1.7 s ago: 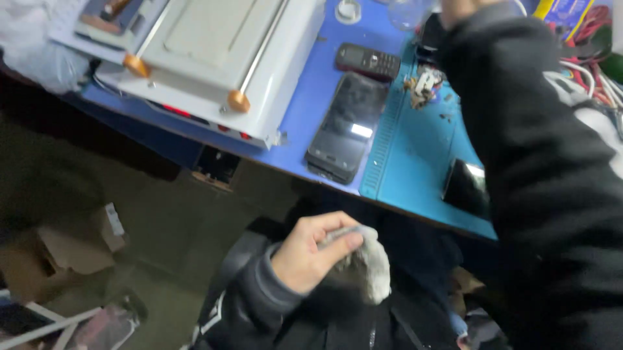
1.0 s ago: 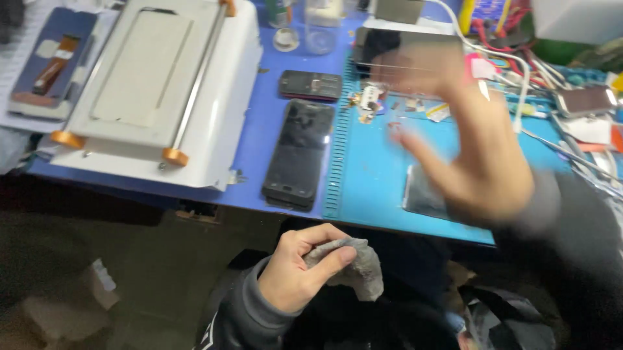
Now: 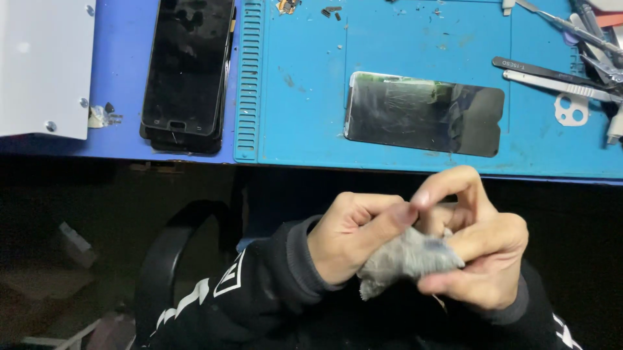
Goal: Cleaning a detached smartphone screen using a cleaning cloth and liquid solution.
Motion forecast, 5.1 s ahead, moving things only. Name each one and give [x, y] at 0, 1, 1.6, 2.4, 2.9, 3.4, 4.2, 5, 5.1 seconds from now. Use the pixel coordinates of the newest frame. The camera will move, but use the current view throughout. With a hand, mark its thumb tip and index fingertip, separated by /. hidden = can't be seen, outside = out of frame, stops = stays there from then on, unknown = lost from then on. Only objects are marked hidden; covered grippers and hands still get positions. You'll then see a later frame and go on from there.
grey cleaning cloth: [407, 259] [470, 136] [393, 134] [375, 121] [370, 109] [366, 113] [374, 131] [373, 114] [372, 123]
left hand: [403, 210]/[406, 243] [386, 211]/[374, 201] [353, 178]/[353, 154] [349, 171]/[348, 159] [352, 167]/[348, 160] [352, 170]/[350, 163] [358, 171]/[349, 164] [351, 178]/[350, 166] [353, 177]/[352, 162]
right hand: [425, 275]/[429, 251] [460, 169]/[447, 149] [415, 163]/[385, 138] [398, 153]/[367, 123] [390, 146]/[366, 119] [387, 146]/[359, 125] [402, 152]/[363, 131] [402, 157]/[370, 126] [398, 152]/[367, 123]

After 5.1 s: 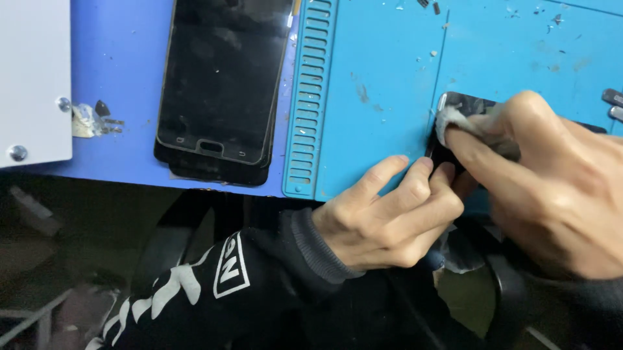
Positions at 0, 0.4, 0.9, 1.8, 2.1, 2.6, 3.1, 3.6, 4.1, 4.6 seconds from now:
grey cleaning cloth: [459, 122] [457, 116] [460, 132] [452, 106] [453, 121] [456, 127] [459, 105] [458, 88] [453, 119] [468, 146]
left hand: [441, 197]/[438, 175] [443, 194]/[444, 176] [445, 203]/[430, 189] [438, 200]/[440, 182] [439, 202]/[440, 179] [437, 215]/[451, 183] [438, 214]/[452, 189] [436, 207]/[454, 185] [447, 209]/[456, 184] [441, 206]/[460, 185]
right hand: [489, 164]/[457, 121] [486, 163]/[454, 125] [490, 169]/[456, 127] [483, 168]/[451, 125] [487, 164]/[454, 126] [504, 170]/[457, 133] [497, 165]/[461, 121] [481, 145]/[459, 111] [477, 158]/[451, 123] [493, 176]/[461, 136]

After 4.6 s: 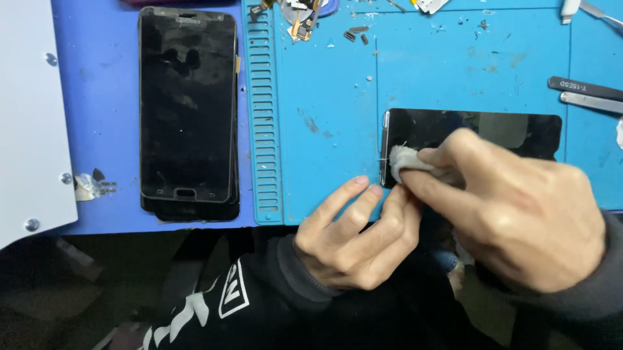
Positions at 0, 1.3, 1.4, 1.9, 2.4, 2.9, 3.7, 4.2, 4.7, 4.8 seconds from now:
grey cleaning cloth: [411, 160] [448, 136] [431, 130] [429, 130] [439, 142] [438, 139] [422, 123] [423, 123] [473, 122] [435, 123]
left hand: [394, 218]/[410, 197] [394, 201]/[406, 194] [391, 199]/[406, 193] [391, 191]/[403, 189] [392, 191]/[406, 191] [394, 195]/[407, 193] [398, 202]/[408, 194] [398, 206]/[407, 197] [396, 206]/[406, 196] [391, 208]/[408, 194]
right hand: [438, 185]/[402, 152] [490, 175]/[436, 138] [493, 178]/[436, 136] [466, 180]/[429, 135] [485, 189]/[437, 139] [479, 181]/[431, 136] [474, 165]/[427, 130] [472, 169]/[425, 135] [503, 161]/[454, 128] [488, 160]/[444, 129]

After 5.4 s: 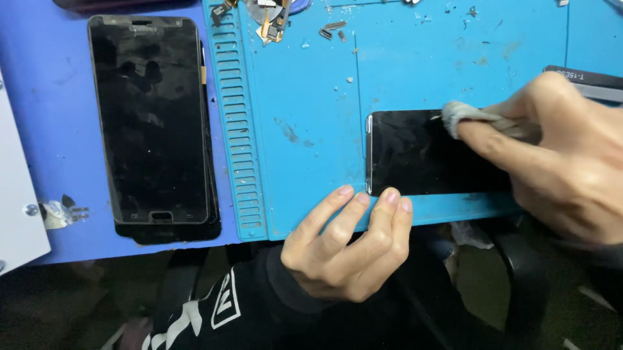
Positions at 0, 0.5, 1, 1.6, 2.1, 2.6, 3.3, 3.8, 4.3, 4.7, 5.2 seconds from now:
grey cleaning cloth: [467, 116] [464, 119] [466, 118] [469, 118] [464, 123] [430, 136] [437, 145] [430, 143] [438, 148] [454, 163] [440, 160]
left hand: [383, 218]/[403, 202] [385, 215]/[404, 203] [384, 208]/[404, 200] [389, 209]/[405, 206] [389, 209]/[402, 201] [395, 215]/[400, 204] [394, 218]/[402, 213] [395, 217]/[404, 215] [399, 220]/[408, 216] stops
right hand: [520, 165]/[462, 121] [507, 164]/[454, 128] [498, 169]/[455, 137] [495, 166]/[461, 144] [505, 166]/[453, 136] [462, 176]/[417, 147] [489, 190]/[437, 157] [487, 192]/[431, 156] [489, 195]/[433, 163] [485, 194]/[439, 172] [482, 191]/[435, 173]

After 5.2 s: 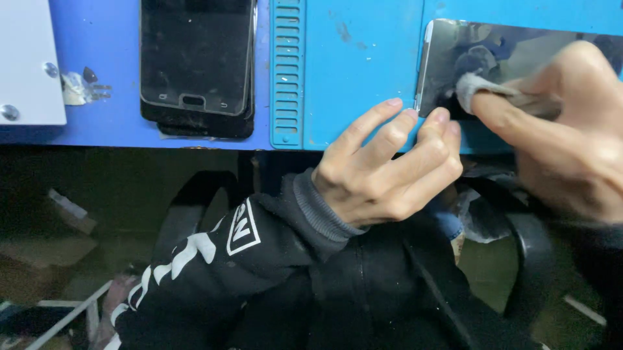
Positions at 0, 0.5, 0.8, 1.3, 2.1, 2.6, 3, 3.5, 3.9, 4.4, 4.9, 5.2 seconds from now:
grey cleaning cloth: [481, 89] [476, 82] [489, 104] [472, 108] [462, 94] [455, 91] [482, 116] [478, 110] [451, 88] [478, 84] [537, 115] [533, 124]
left hand: [436, 137]/[446, 134] [437, 140]/[447, 135] [437, 138]/[447, 136] [436, 154]/[449, 137] [434, 149]/[443, 144] [432, 148]/[443, 142] [433, 144]/[444, 142] [434, 142]/[443, 142] [433, 144]/[446, 140] [439, 144]/[445, 144] [441, 147]/[452, 145] [448, 144]/[468, 130]
right hand: [523, 128]/[475, 99] [522, 123]/[475, 94] [535, 128]/[484, 103] [513, 138]/[464, 114] [486, 130]/[451, 101] [502, 140]/[459, 105] [517, 146]/[471, 119] [518, 147]/[469, 115] [526, 155]/[472, 109] [518, 126]/[482, 100] [533, 166]/[491, 130] [533, 161]/[503, 140]

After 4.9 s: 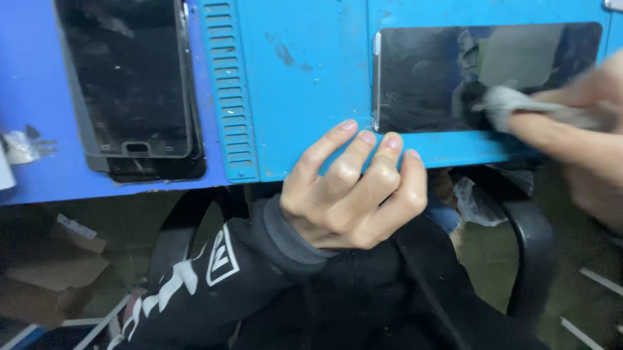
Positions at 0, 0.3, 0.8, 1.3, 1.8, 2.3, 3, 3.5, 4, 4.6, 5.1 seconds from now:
grey cleaning cloth: [510, 104] [509, 112] [424, 115] [473, 121] [453, 124] [501, 118] [481, 120] [504, 119] [489, 108] [496, 105] [501, 103]
left hand: [399, 158]/[410, 155] [406, 154]/[423, 139] [402, 157]/[417, 150] [404, 151]/[425, 129] [402, 153]/[430, 131] [407, 152]/[433, 134] [410, 153]/[434, 132] [413, 154]/[441, 132] [411, 155]/[439, 132] [406, 150]/[437, 127] [409, 149]/[440, 127]
right hand: [512, 157]/[464, 124] [513, 151]/[481, 131] [488, 160]/[447, 129] [530, 171]/[471, 132] [525, 164]/[467, 135] [525, 157]/[496, 136] [533, 165]/[489, 134] [536, 156]/[501, 128] [520, 143]/[508, 124] [512, 139]/[499, 125] [510, 126]/[518, 107]

